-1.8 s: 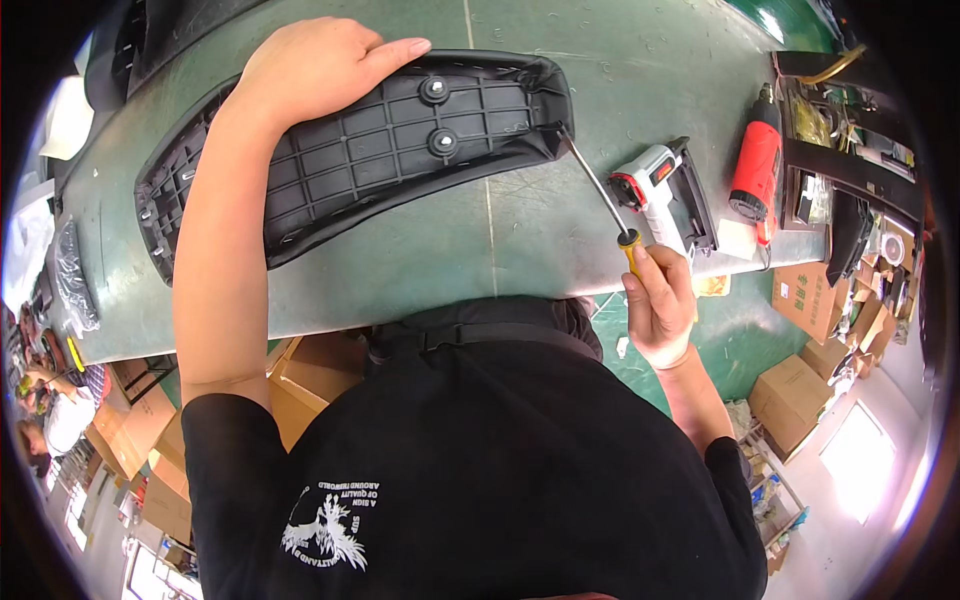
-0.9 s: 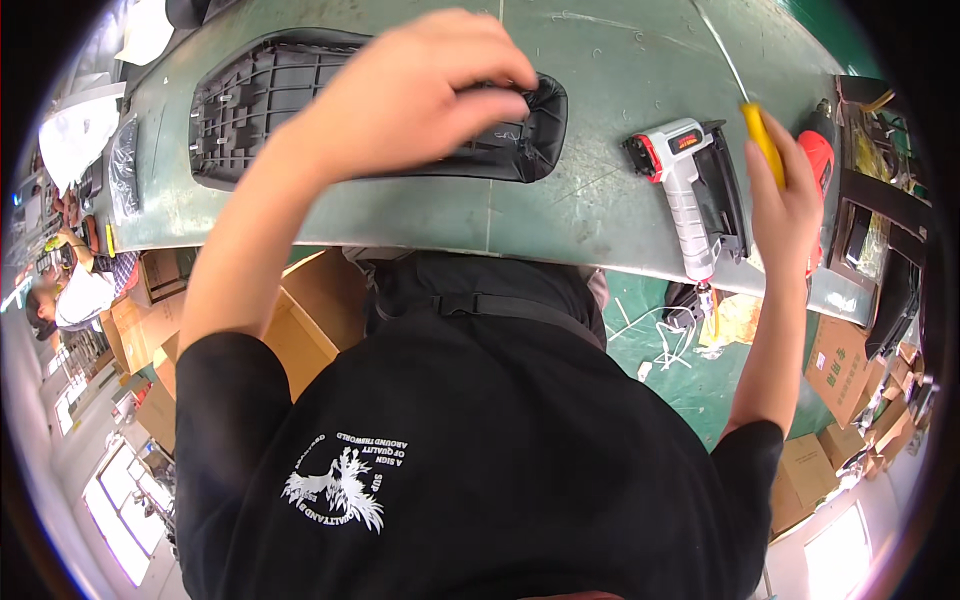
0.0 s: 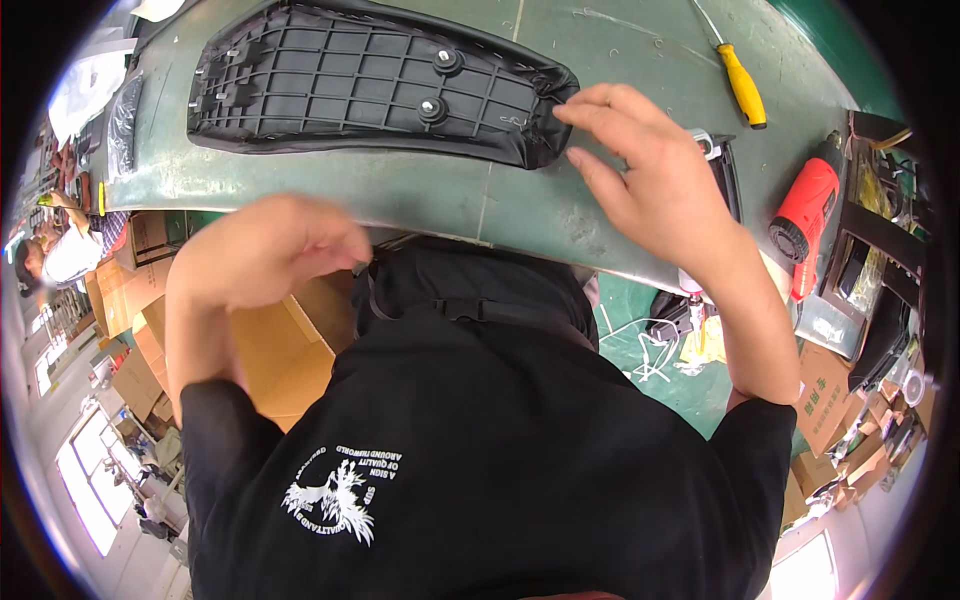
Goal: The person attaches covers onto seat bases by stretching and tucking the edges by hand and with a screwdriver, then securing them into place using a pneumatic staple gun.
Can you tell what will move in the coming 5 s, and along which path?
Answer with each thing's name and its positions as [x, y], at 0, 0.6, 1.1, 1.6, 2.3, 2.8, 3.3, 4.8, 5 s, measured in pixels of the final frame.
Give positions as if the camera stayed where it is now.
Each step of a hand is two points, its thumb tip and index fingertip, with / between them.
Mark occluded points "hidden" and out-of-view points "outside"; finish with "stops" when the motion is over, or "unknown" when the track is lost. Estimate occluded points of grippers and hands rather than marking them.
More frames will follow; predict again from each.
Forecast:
black seat with ribbed plastic base: [378, 84] [303, 98] [332, 252] [199, 93] [304, 42] [330, 128] [312, 164] [336, 169] [331, 178]
left hand: [339, 273]/[344, 258] [302, 18]/[268, 43] [382, 166]/[339, 179] [49, 179]/[60, 155] [251, 22]/[233, 78] [307, 176]/[293, 184] [447, 190]/[446, 160] [463, 171]/[453, 165] [477, 172]/[469, 162]
right hand: [577, 160]/[570, 119] [468, 211]/[481, 106] [560, 246]/[497, 240] [505, 130]/[559, 67] [431, 235]/[418, 194] [494, 200]/[471, 167] [489, 204]/[479, 185] [481, 183]/[482, 170] [479, 188]/[482, 172]

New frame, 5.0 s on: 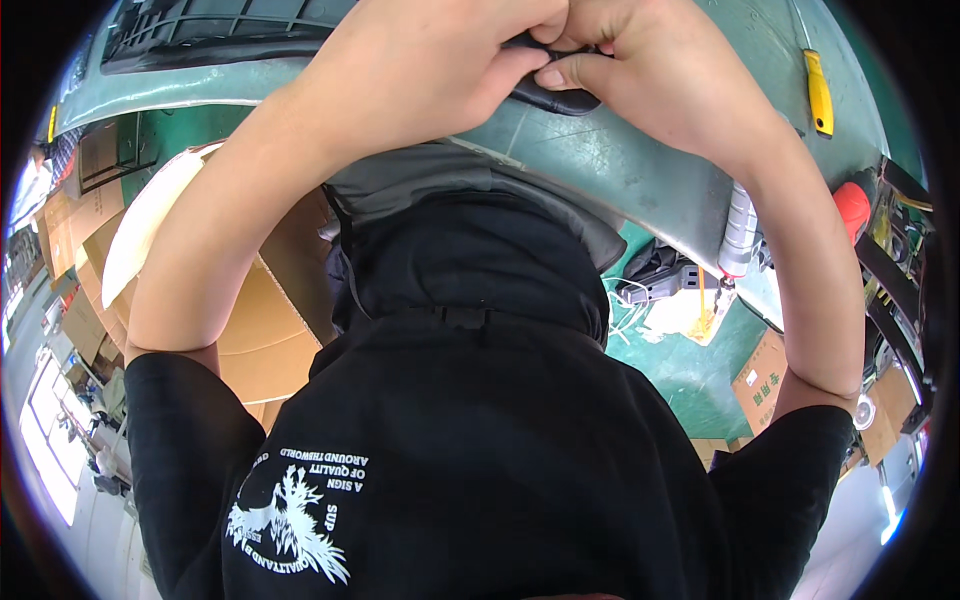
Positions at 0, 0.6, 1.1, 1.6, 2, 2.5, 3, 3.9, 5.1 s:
black seat with ribbed plastic base: [322, 27] [346, 27] [359, 18] [358, 44] [349, 33] [351, 8] [366, 10] [324, 6] [337, 37]
gray and red pneumatic staple gun: [742, 210] [742, 210] [742, 210] [742, 210] [742, 210] [742, 210] [742, 210] [742, 210] [805, 161]
left hand: [558, 56]/[553, 39] [510, 111]/[543, 96] [518, 119]/[549, 92] [523, 125]/[532, 103] [515, 131]/[528, 96] [508, 89]/[526, 70] [484, 90]/[529, 66] [556, 76]/[560, 62] [486, 39]/[500, 42]
right hand: [548, 80]/[555, 62] [546, 66]/[558, 58] [536, 26]/[543, 24] [604, 115]/[585, 84] [574, 121]/[567, 94] [552, 101]/[559, 84] [563, 82]/[577, 48] [525, 54]/[533, 57] [791, 208]/[778, 166]

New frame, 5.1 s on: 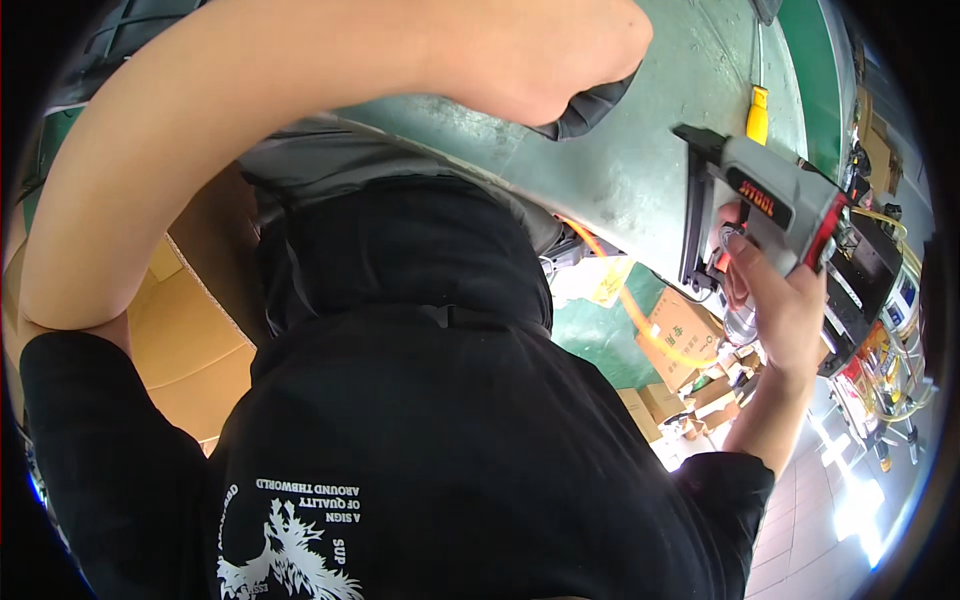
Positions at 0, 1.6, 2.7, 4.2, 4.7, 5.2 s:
black seat with ribbed plastic base: [345, 22] [295, 5] [266, 13] outside outside outside
gray and red pneumatic staple gun: [754, 207] [698, 150] [703, 153] [733, 165] stops
left hand: [531, 72]/[531, 72] [560, 76]/[554, 66] [554, 83]/[539, 77] [513, 69]/[544, 62] [508, 95]/[525, 75] [528, 107]/[541, 70]
right hand: [737, 241]/[729, 205] [718, 222]/[706, 195] [718, 223]/[699, 169] [601, 155]/[618, 122] [563, 103]/[538, 79] [575, 100]/[559, 75]

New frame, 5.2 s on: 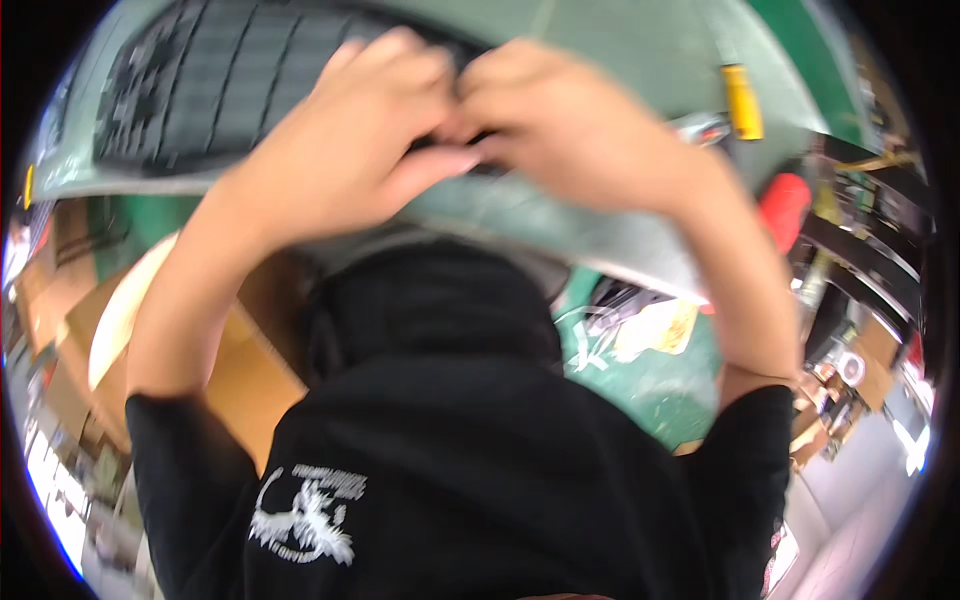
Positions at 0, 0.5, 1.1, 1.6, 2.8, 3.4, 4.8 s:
black seat with ribbed plastic base: [300, 87] [289, 82] [315, 79] [321, 89] [286, 128] [299, 135] [255, 134]
gray and red pneumatic staple gun: [705, 138] [705, 138] [705, 138] [705, 138] [709, 166] [603, 249] [542, 225]
left hand: [450, 166]/[449, 133] [421, 178]/[419, 155] [457, 156]/[449, 134] [478, 149]/[479, 128] [459, 139]/[476, 89] [473, 119]/[485, 100] [489, 108]/[492, 94]
right hand: [492, 147]/[466, 132] [464, 183]/[444, 165] [491, 142]/[502, 139] [488, 127]/[505, 130] [696, 205]/[722, 163] [573, 326]/[571, 307] [522, 278]/[520, 253]

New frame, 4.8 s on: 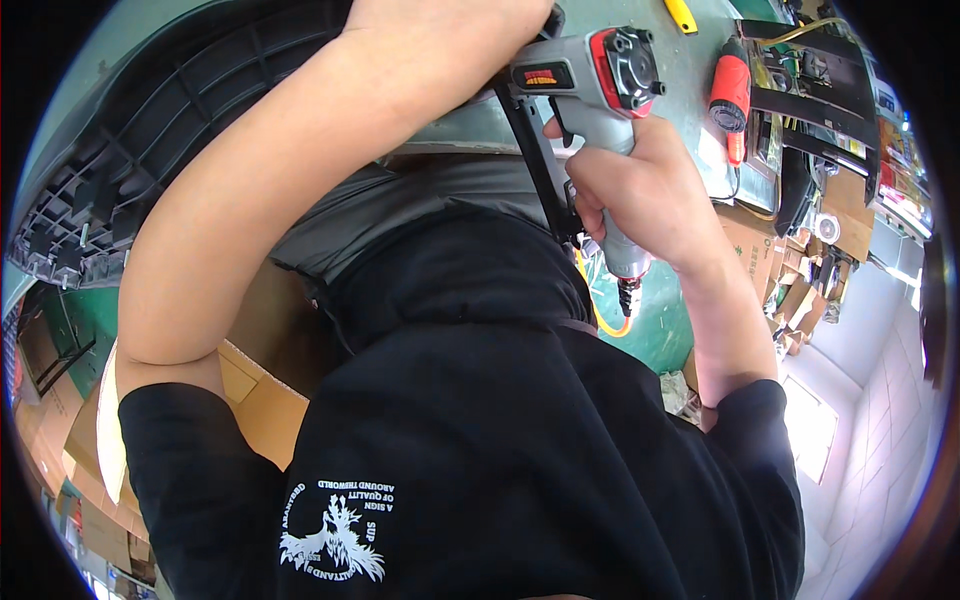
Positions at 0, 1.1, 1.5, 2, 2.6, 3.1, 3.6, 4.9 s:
black seat with ribbed plastic base: [240, 97] [251, 64] [267, 67] [270, 108] [265, 127] [258, 51] [223, 72] [262, 58]
gray and red pneumatic staple gun: [582, 112] [667, 59] [667, 59] [667, 59] [667, 59] [667, 59] [667, 59] [663, 68]
left hand: [504, 20]/[504, 8] [431, 51]/[413, 12] [409, 93]/[439, 56] [416, 139]/[438, 102] [410, 115]/[438, 72] outside [409, 22]/outside outside
right hand: [579, 164]/[560, 149] [544, 58]/[533, 34] [463, 41]/[452, 32] [477, 74]/[474, 63] [457, 48]/[462, 34] [457, 15]/outside [441, 54]/[443, 40] [664, 105]/[674, 77]

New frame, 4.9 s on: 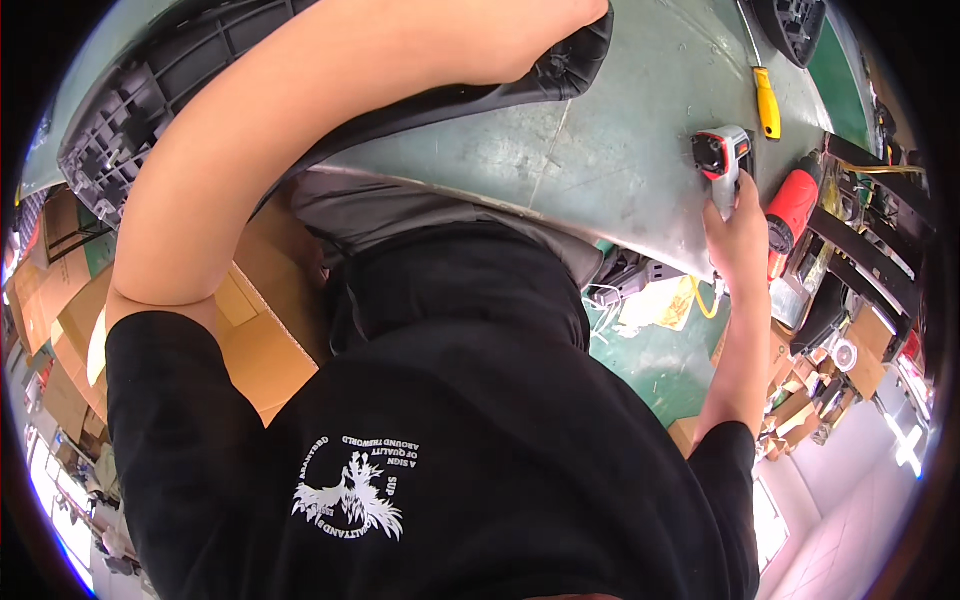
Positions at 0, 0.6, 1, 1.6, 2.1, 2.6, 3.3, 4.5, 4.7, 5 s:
black seat with ribbed plastic base: [315, 67] [260, 94] [248, 95] [262, 134] [258, 136] [269, 140] [258, 129] [341, 36] [334, 85] [341, 94]
gray and red pneumatic staple gun: [725, 168] [597, 148] [584, 146] [610, 190] [554, 167] [547, 159] [522, 163] [697, 232] [666, 203] [626, 180]
left hand: [533, 43]/[548, 19] [580, 22]/[594, 1] [579, 27]/[599, 6] [442, 35]/[410, 23] [435, 37]/[415, 33] [458, 33]/[418, 23] [454, 21]/[430, 18] outside outside outside
right hand: [713, 204]/[735, 177] [600, 199]/[576, 170] [584, 188]/[566, 179] [595, 232]/[577, 198] [547, 212]/[532, 185] [531, 176]/[540, 194] [520, 185]/[530, 215] [666, 257]/[659, 232] [639, 240]/[626, 197] [611, 223]/[592, 198]

